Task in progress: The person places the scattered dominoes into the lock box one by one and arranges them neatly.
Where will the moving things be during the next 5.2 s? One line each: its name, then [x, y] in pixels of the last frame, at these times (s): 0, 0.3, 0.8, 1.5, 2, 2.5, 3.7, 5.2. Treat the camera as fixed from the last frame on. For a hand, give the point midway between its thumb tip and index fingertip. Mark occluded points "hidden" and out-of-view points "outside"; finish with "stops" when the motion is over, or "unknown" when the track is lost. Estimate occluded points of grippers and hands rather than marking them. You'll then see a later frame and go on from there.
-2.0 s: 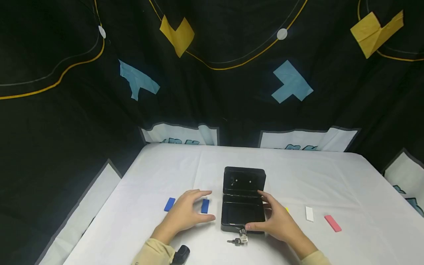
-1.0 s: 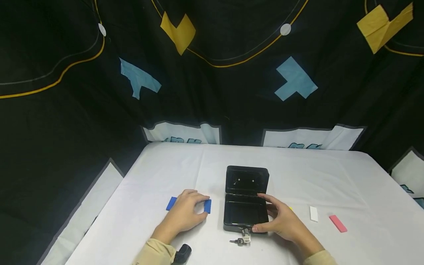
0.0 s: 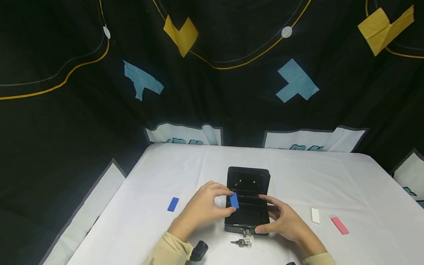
blue domino: [235, 201] [246, 207] [255, 211] [260, 215] stops
left hand: [229, 200] [241, 206] [249, 211] [254, 215] [256, 214] [257, 214] [239, 206] [191, 202]

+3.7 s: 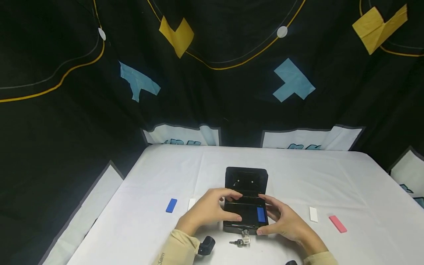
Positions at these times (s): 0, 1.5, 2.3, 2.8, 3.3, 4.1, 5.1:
white domino: [191, 203] [191, 203] [192, 205] [192, 205] [193, 205] [195, 202] [208, 203]
left hand: [237, 206] [189, 202] [187, 205] [188, 204] [189, 203] [191, 201] [203, 203]

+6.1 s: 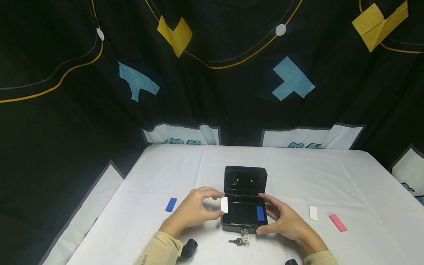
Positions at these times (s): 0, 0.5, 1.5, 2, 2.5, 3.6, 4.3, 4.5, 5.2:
white domino: [225, 205] [239, 208] [253, 214] stops
left hand: [218, 203] [233, 207] [247, 212] [247, 212] [247, 211] [248, 212] [248, 212] [246, 211] [227, 207]

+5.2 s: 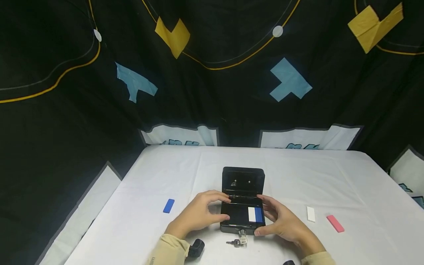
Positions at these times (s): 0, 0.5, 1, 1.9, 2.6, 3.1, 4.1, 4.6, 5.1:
blue domino: [169, 206] [169, 206] [169, 206] [169, 206] [170, 204] [171, 203] [188, 195] [195, 193] [208, 196]
left hand: [224, 208] [202, 192] [181, 195] [165, 201] [166, 202] [168, 201] [184, 195] [190, 195] [203, 199]

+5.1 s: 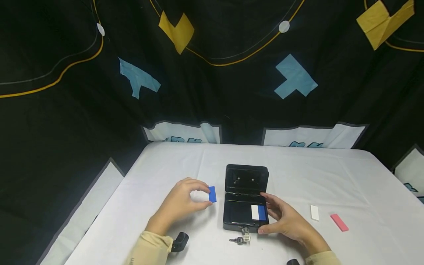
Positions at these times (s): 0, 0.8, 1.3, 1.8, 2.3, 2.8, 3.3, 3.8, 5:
blue domino: [212, 194] [231, 202] [236, 205] [242, 207] [243, 208] [246, 212] stops
left hand: [206, 197] [225, 200] [232, 202] [238, 206] [238, 207] [242, 210] stops

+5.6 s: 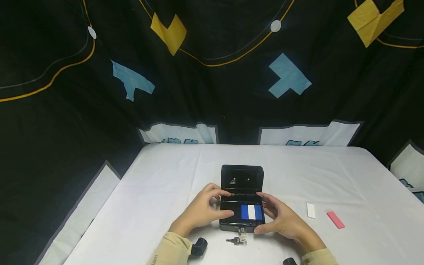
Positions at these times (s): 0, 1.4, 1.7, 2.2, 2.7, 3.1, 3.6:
right hand: [250, 209] [271, 200] [278, 206] [279, 211] [279, 212] [276, 213] [276, 214]

